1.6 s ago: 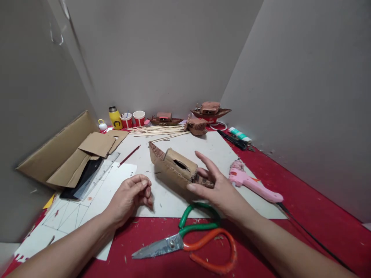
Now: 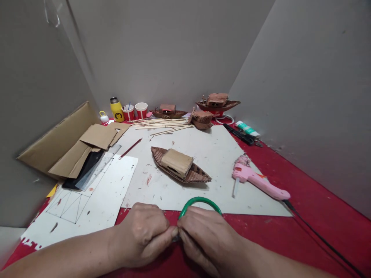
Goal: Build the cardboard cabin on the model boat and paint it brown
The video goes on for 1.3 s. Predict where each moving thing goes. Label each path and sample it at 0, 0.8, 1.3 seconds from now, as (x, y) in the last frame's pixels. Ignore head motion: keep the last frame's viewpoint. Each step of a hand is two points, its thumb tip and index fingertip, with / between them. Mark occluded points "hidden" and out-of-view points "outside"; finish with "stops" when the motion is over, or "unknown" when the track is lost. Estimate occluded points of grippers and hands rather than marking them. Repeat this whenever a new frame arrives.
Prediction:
left hand: (173, 228)/(161, 246) (161, 184)/(157, 165) (154, 215)/(162, 193)
right hand: (181, 233)/(188, 250) (190, 224)/(197, 245) (188, 238)/(194, 256)

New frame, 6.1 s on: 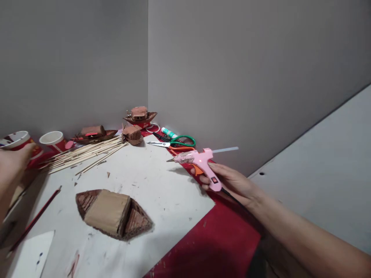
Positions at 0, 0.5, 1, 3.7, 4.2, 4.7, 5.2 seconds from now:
pink hot glue gun: (200, 161) (210, 166) (212, 167) (210, 162) stops
red paper cup of brown paint: hidden (8, 171) outside (50, 276) outside (47, 271) outside
right hand: (205, 165)/(197, 169) (211, 177)/(207, 168) (212, 184)/(210, 177) (222, 168)/(209, 163) (218, 182)/(211, 167) (221, 168)/(210, 164) (219, 175)/(211, 165)

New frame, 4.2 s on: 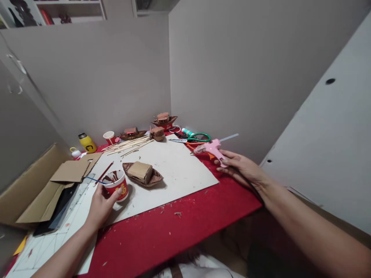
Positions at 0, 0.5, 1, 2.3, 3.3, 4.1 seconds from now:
thin blue paintbrush: (96, 181) (95, 180) (96, 181) (102, 180) (101, 187) (101, 194)
right hand: (220, 162)/(216, 151) (223, 151)/(216, 150) (221, 156)/(217, 150) (218, 163)/(215, 152) (216, 168)/(215, 153) unknown

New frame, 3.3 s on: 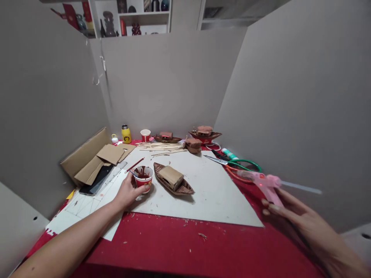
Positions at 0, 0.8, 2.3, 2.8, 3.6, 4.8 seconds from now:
model boat with unpainted cardboard cabin: (172, 180) (172, 180) (172, 180) (172, 180) (172, 178) (178, 185)
pink hot glue gun: (265, 184) hidden (265, 176) (260, 180) (254, 192) (254, 192)

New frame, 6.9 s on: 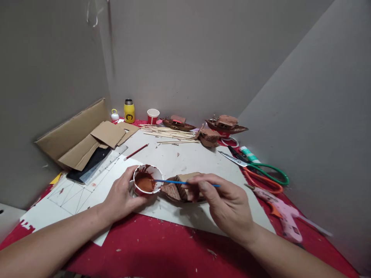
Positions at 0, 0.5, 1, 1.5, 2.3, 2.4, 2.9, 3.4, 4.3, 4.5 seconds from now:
model boat with unpainted cardboard cabin: (184, 189) (184, 189) (184, 189) (184, 189) (184, 189) (184, 189) (184, 189) (184, 189) (197, 190) (198, 190)
red paper cup of brown paint: (148, 181) (147, 181) (149, 179) (151, 180) (147, 174) (145, 171) (156, 151) (160, 149) stops
thin blue paintbrush: (183, 183) (182, 182) (191, 179) (192, 178) (197, 176) (215, 175) (237, 190) (232, 189) (235, 219) (235, 221)
left hand: (149, 193)/(145, 170) (148, 193)/(145, 169) (150, 192)/(146, 169) (150, 193)/(146, 170) (154, 186)/(144, 167) (154, 180)/(143, 162) (163, 156)/(153, 147) (165, 158)/(155, 147) (177, 197)/(175, 187) (181, 200)/(178, 189)
right hand: (195, 182)/(185, 184) (189, 182)/(187, 182) (202, 176)/(196, 181) (200, 177)/(190, 179) (220, 174)/(209, 176) (239, 175)/(227, 176) (261, 193)/(248, 192) (255, 192)/(245, 190) (249, 230)/(245, 220) (244, 234)/(239, 221)

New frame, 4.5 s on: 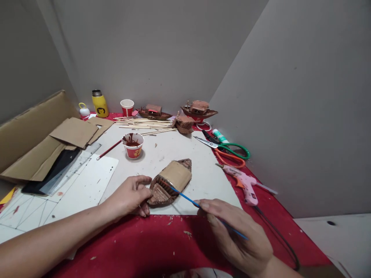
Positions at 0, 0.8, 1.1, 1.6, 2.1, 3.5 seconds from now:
model boat with unpainted cardboard cabin: (172, 181) (176, 180) (175, 178) (179, 183) (167, 171) (175, 219)
thin blue paintbrush: (200, 207) (197, 205) (192, 204) (194, 204) (209, 202) (199, 146)
left hand: (156, 195)/(155, 183) (164, 196)/(161, 198) (164, 196)/(161, 196) (163, 200)/(159, 192) (160, 199)/(161, 183) (149, 176)/(184, 196)
right hand: (209, 216)/(201, 207) (205, 215)/(194, 209) (205, 215)/(193, 211) (204, 213)/(194, 209) (225, 212)/(220, 205) (195, 143)/(188, 140)

